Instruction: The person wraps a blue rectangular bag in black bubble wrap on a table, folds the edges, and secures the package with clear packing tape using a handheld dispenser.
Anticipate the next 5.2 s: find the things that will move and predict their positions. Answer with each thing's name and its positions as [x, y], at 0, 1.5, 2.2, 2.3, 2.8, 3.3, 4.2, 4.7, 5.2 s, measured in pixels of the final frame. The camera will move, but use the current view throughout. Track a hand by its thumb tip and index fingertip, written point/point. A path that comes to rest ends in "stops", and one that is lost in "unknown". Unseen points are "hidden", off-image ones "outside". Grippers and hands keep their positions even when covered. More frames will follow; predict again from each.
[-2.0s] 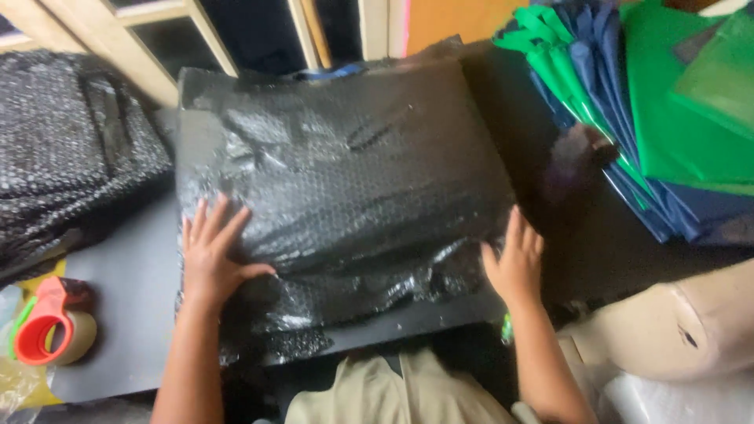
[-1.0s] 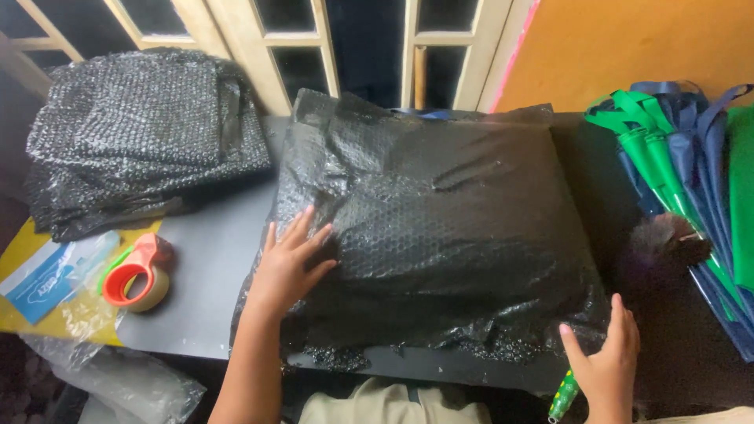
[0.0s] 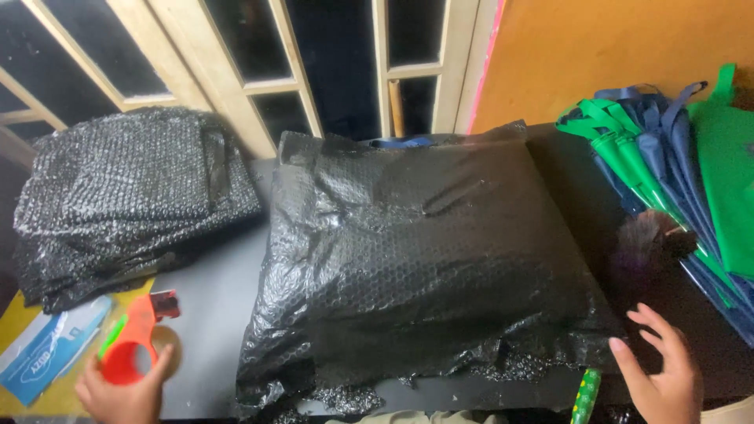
orange tape dispenser with tape roll: [135, 342] [429, 335] [426, 329] [426, 324] [426, 342] [424, 320] [416, 350] [390, 375] [146, 326]
strip of clear tape: hidden hidden hidden hidden hidden [465, 402] [512, 315] [439, 322] [423, 311]
left hand: [167, 349]/[94, 354] [441, 404]/[410, 324] [432, 385]/[430, 371] [429, 377]/[427, 364] [437, 396]/[433, 373] [425, 371]/[420, 350] [408, 400]/[389, 391] outside/[359, 404] [187, 349]/[165, 381]
right hand: [617, 343]/[640, 307] [446, 317]/[454, 316] [434, 309]/[446, 316] [430, 333]/[440, 321] [446, 336]/[482, 346] [466, 418]/outside [535, 297]/[567, 307] [441, 301]/[459, 302] [450, 286]/[456, 282]

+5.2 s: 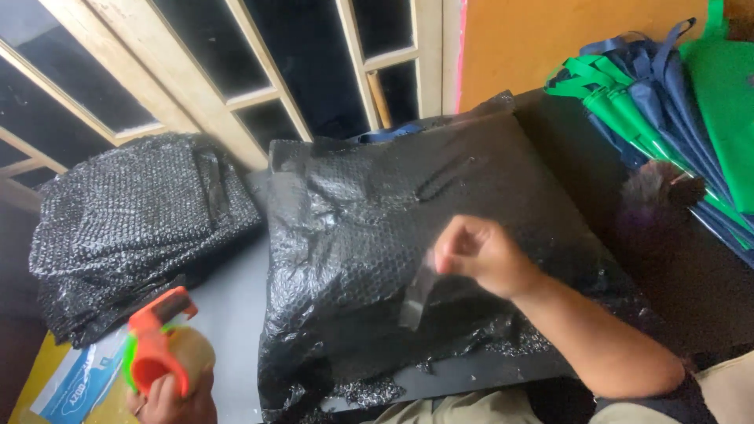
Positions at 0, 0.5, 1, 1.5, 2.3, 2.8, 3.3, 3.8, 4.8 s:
orange tape dispenser with tape roll: [165, 347] [217, 342] [215, 358] stops
strip of clear tape: [418, 294] [352, 189] [355, 186] [343, 183] [332, 200] [320, 209] [315, 222] [315, 218] [320, 234]
left hand: [207, 364]/[190, 397] [225, 330]/[203, 314] [312, 250]/[326, 220] [306, 243]/[316, 223] [329, 243]/[330, 228] [325, 248]/[326, 227] [325, 252]/[324, 229] [324, 252]/[323, 227] [327, 254]/[328, 244]
right hand: [442, 266]/[448, 261] [377, 192]/[369, 167] [375, 215]/[363, 161] [359, 212]/[347, 157] [358, 222]/[333, 180] [328, 205]/[324, 207] [323, 217]/[316, 223] [327, 204]/[319, 212] [326, 245]/[315, 236]

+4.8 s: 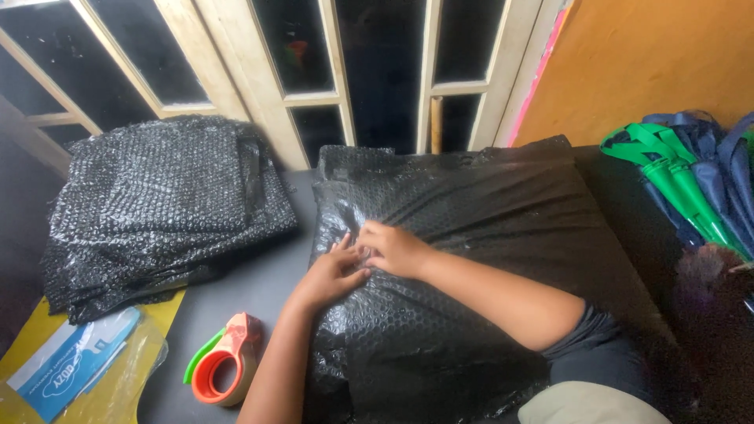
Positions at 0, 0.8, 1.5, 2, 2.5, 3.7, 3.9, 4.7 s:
black bubble-wrapped package: [474, 285] [474, 285] [474, 285] [474, 285] [468, 284] [459, 240] [459, 249] [459, 249]
feather duster with green handle: [702, 312] [702, 312] [702, 312] [702, 312] [702, 312] [702, 312] [702, 312] [709, 298]
left hand: [373, 278]/[374, 266] [376, 284]/[365, 235] [374, 289]/[372, 268] [352, 324]/[344, 275] [332, 358]/[299, 313] [418, 326]/[414, 304] [409, 356]/[408, 326] [239, 377]/[177, 364]
right hand: [368, 265]/[359, 255] [364, 275]/[363, 273] [379, 318]/[380, 265] [481, 255]/[461, 216] [622, 343]/[636, 290] [515, 346]/[496, 315] [589, 378]/[579, 356] [718, 380]/[725, 370]

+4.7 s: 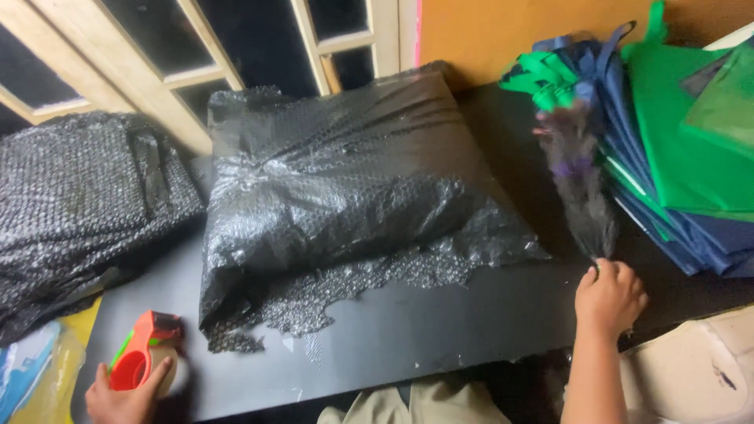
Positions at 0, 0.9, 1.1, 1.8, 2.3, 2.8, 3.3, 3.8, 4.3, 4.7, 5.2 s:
orange tape dispenser with tape roll: [144, 357] [374, 325] [370, 329] [370, 316] [363, 314] [366, 317] [375, 346] [374, 343] [373, 345] [371, 345] [375, 351]
strip of clear tape: hidden hidden hidden hidden hidden [378, 347] [406, 299] [406, 309] [401, 295] [392, 292] [388, 303]
left hand: [169, 364]/[103, 366] [380, 360]/[361, 304] [379, 362]/[358, 304] [385, 361]/[358, 325] [380, 352]/[377, 317] [373, 350]/[378, 339] [373, 386]/[366, 372] [373, 388]/[371, 366] [369, 383]/[374, 361] [369, 382]/[375, 362] [375, 386]/[375, 382]
right hand: [596, 275]/[600, 265] [518, 261]/[528, 255] [394, 311]/[405, 282] [381, 295]/[382, 296] [376, 314]/[380, 305] [386, 338]/[401, 344] [416, 274]/[426, 270] [413, 297]/[431, 300] [400, 280]/[421, 282] [387, 275]/[405, 275] [380, 290]/[392, 288]

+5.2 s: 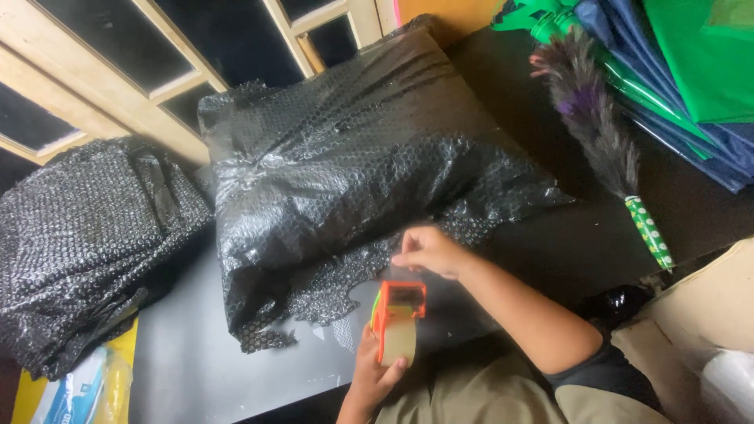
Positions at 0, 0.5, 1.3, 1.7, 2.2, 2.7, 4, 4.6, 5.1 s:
orange tape dispenser with tape roll: [398, 323] [400, 323] [375, 318] [429, 307] [435, 307] stops
strip of clear tape: [403, 273] [413, 282] [520, 290] [607, 306] [605, 305] [623, 297] stops
left hand: [404, 357]/[404, 353] [405, 358]/[405, 357] [378, 351]/[377, 342] [425, 342]/[426, 327] [440, 345]/[437, 317] [441, 347]/[439, 318] [442, 348]/[433, 349] [441, 346]/[431, 346] [437, 339]/[430, 348]
right hand: [395, 262]/[406, 258] [404, 273]/[419, 274] [513, 275]/[517, 270] [589, 292]/[590, 287] [585, 287]/[606, 264] [450, 292]/[456, 276] [460, 258]/[473, 264] [468, 257]/[487, 266] [455, 248]/[466, 251]

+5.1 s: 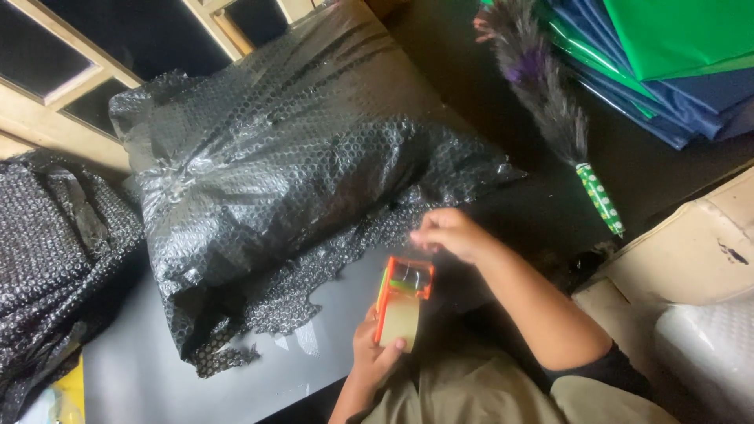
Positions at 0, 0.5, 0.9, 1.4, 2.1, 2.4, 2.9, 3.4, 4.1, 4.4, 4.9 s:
strip of clear tape: [418, 253] [446, 255] [522, 299] [519, 283] [519, 284] [520, 284] [520, 284] [520, 284] hidden hidden hidden
strip of clear tape: hidden hidden hidden hidden hidden hidden hidden hidden [419, 260] [424, 261] [443, 269]
left hand: [401, 337]/[396, 345] [395, 341]/[395, 340] [390, 341]/[389, 345] [397, 340]/[404, 345] [393, 346]/[384, 333] [403, 349]/[393, 309] [401, 348]/[404, 326] [403, 348]/[401, 324] [405, 351]/[398, 350] [409, 349]/[412, 339] [403, 347]/[405, 342]
right hand: [413, 238]/[424, 241] [445, 253]/[448, 249] [517, 289]/[523, 288] [513, 276]/[513, 274] [464, 266]/[466, 244] [413, 287]/[419, 279] [413, 304]/[409, 306] [406, 310]/[421, 315] [419, 239]/[432, 235] [411, 252]/[425, 241] [430, 251]/[444, 247]

